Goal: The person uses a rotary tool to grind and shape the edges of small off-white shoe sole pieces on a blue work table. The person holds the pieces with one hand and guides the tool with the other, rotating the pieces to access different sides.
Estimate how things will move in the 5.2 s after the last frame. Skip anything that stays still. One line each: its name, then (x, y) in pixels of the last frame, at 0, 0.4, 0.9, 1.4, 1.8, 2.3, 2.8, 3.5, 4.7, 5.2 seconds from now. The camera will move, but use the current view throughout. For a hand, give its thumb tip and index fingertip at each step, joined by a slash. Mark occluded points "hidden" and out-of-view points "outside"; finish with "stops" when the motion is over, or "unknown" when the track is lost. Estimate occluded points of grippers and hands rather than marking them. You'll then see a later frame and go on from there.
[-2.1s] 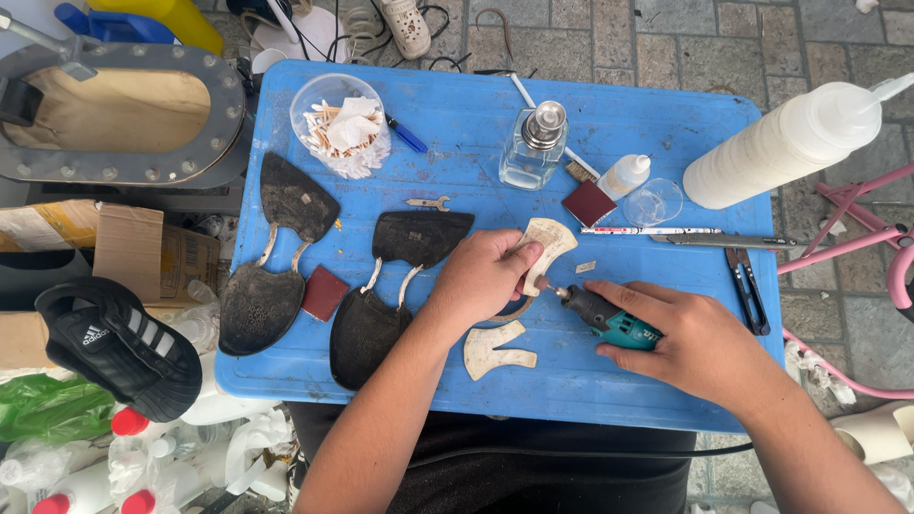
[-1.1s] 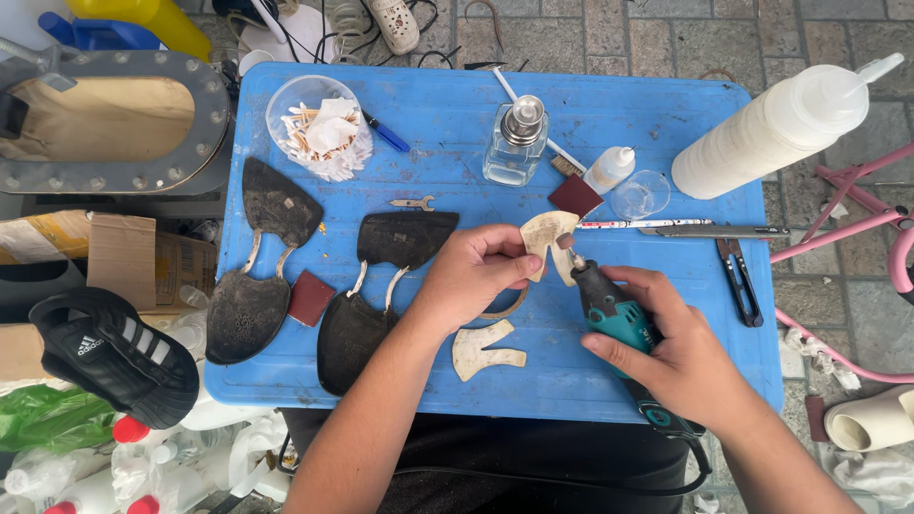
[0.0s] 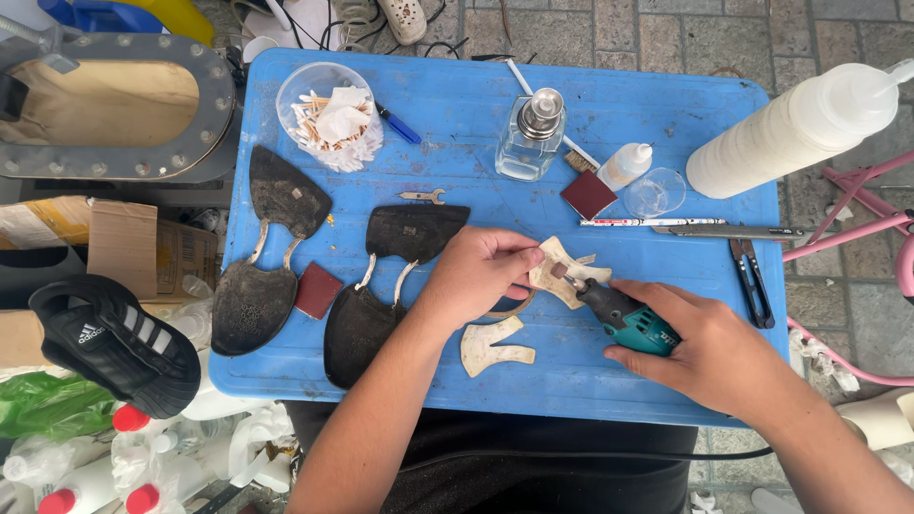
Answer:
right hand: (606, 360)/(610, 282) (604, 358)/(604, 280) (599, 354)/(601, 280) (605, 350)/(605, 278) (603, 356)/(602, 285) (597, 356)/(600, 284) (595, 363)/(592, 289) (604, 356)/(601, 284) stops

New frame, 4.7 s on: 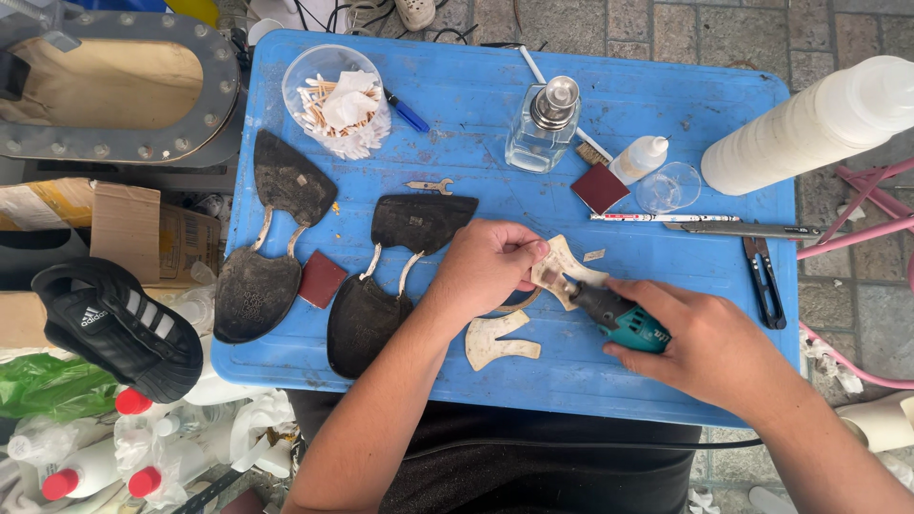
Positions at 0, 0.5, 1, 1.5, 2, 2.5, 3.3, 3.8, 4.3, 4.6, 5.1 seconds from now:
teal and black rotary tool: (638, 327) (644, 324) (641, 327) (638, 335) (642, 337) (678, 329) (665, 316) (656, 320) stops
right hand: (609, 356)/(606, 281) (608, 354)/(610, 281) (610, 355)/(614, 279) (610, 359)/(610, 285) (611, 364)/(610, 286) (637, 360)/(647, 290) (624, 343)/(637, 270) (618, 350)/(624, 275) stops

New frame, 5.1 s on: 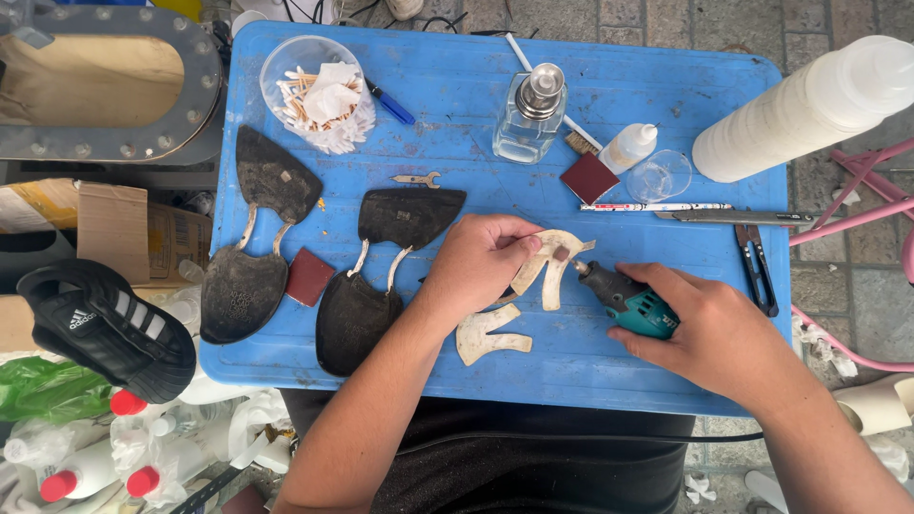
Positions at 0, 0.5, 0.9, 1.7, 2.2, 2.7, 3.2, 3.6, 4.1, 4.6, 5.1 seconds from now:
teal and black rotary tool: (647, 313) (647, 305) (683, 313) (653, 320) (652, 318) (647, 326) (643, 329) (647, 323) (638, 323) (635, 330) (635, 333)
off-white forked sole piece: (553, 257) (551, 258) (545, 249) (540, 264) stops
left hand: (537, 241)/(544, 234) (538, 241)/(545, 236) (545, 235)/(557, 209) (540, 234)/(541, 235) stops
right hand: (609, 340)/(619, 268) (609, 333)/(624, 264) (637, 338)/(665, 269) (616, 348)/(623, 274) (615, 347)/(620, 275) (614, 353)/(613, 278) (611, 357)/(608, 280) (613, 353)/(615, 279) (607, 350)/(611, 277) (607, 355)/(606, 282) (606, 356)/(606, 283)

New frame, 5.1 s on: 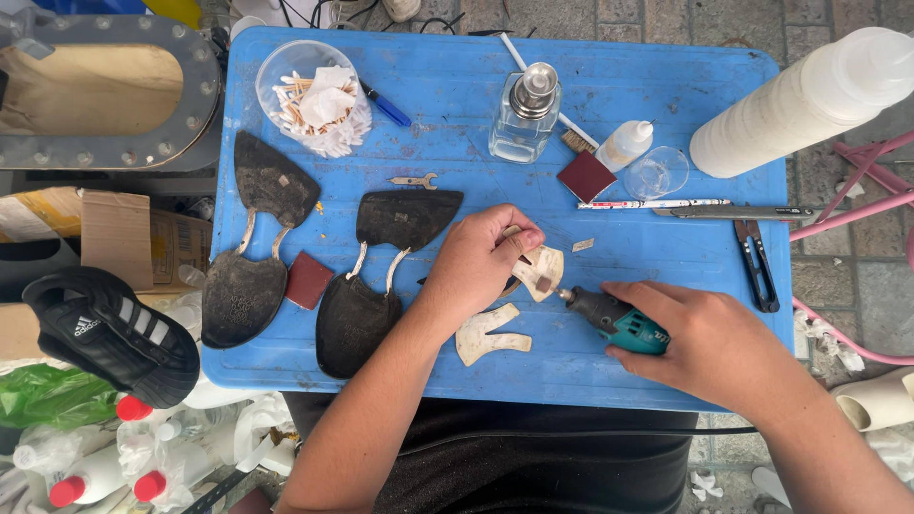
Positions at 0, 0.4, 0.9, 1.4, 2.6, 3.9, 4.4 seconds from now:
teal and black rotary tool: (637, 330) (649, 319) (646, 313) (647, 317) (647, 333) (649, 336) (707, 338)
left hand: (539, 234)/(539, 237) (538, 235)/(538, 238) (541, 238)/(542, 243) (542, 237)/(543, 242) (540, 237)/(538, 241) (537, 231)/(537, 232) (531, 253)/(535, 228)
right hand: (608, 353)/(607, 281) (617, 349)/(619, 276) (614, 340)/(619, 268) (616, 346)/(619, 273) (616, 362)/(616, 287) (615, 368)/(608, 291) (665, 361)/(684, 294)

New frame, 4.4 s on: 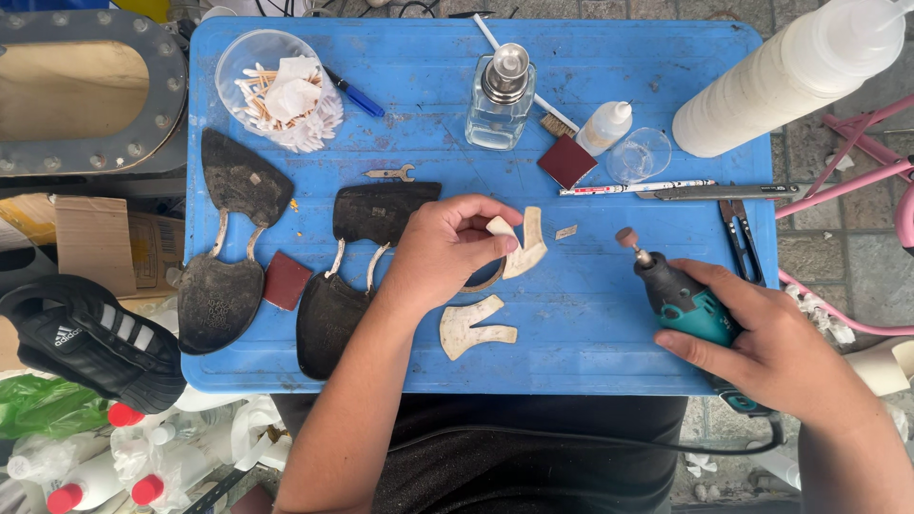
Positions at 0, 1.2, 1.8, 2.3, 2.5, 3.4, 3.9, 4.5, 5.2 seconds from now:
teal and black rotary tool: (698, 320) (650, 310) (642, 290) (632, 291) (622, 299) (614, 301) (605, 308) (618, 308) (627, 295)
off-white forked sole piece: (521, 248) (512, 223) (531, 230) (531, 226) (530, 226) (530, 228) (528, 226) (528, 233) (533, 236)
left hand: (518, 242)/(522, 216) (502, 227)/(521, 227) (519, 237)/(536, 231) (513, 224)/(537, 222) (513, 225)/(539, 223) (515, 226)/(537, 224) (513, 225)/(533, 224) (512, 229)/(538, 226) (517, 232)/(541, 232)
right hand: (657, 344)/(675, 276) (613, 335)/(627, 255) (598, 315)/(619, 236) (595, 314)/(609, 236) (592, 319)/(600, 242) (585, 318)/(590, 243) (580, 326)/(581, 247) (593, 326)/(598, 249) (597, 318)/(605, 244)

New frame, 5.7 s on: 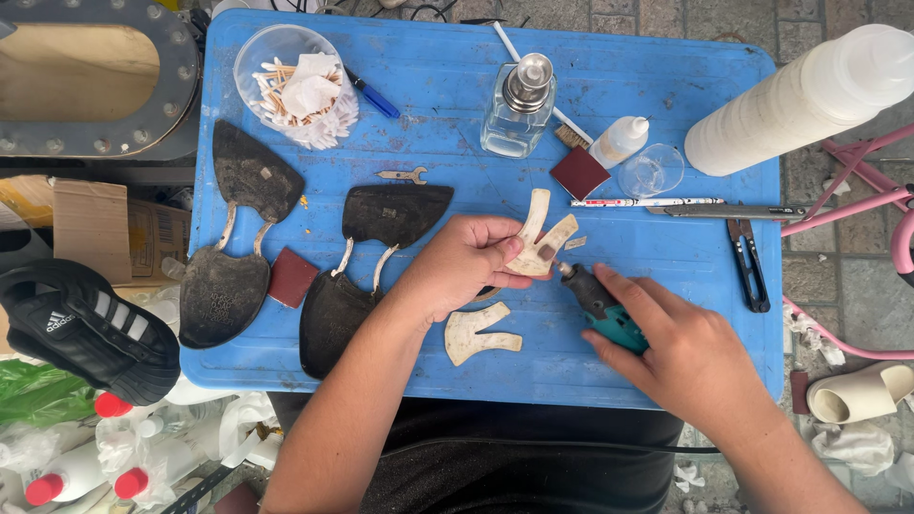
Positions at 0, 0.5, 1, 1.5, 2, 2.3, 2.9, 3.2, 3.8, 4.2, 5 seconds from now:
teal and black rotary tool: (615, 323) (628, 318) (636, 311) (623, 309) (620, 308) (623, 307) (624, 307) (627, 306) (634, 308) (640, 310) (627, 323)
off-white forked sole piece: (537, 244) (538, 250) (528, 252) stops
left hand: (523, 240)/(545, 239) (525, 244)/(545, 246) (534, 265)/(549, 239) (532, 268)/(549, 244) (534, 266)/(549, 246) (534, 268)/(551, 246) (534, 270)/(552, 240) (534, 270)/(553, 241) (531, 269)/(553, 238) (531, 272)/(556, 241) (525, 266)/(554, 240)
right hand: (591, 339)/(599, 261) (603, 334)/(618, 259) (606, 328)/(617, 252) (596, 326)/(603, 245) (594, 328)/(599, 247) (596, 325)/(603, 244) (596, 325)/(603, 244) (597, 324)/(606, 243) (604, 326)/(613, 245) (612, 329)/(619, 246) (599, 341)/(599, 261)

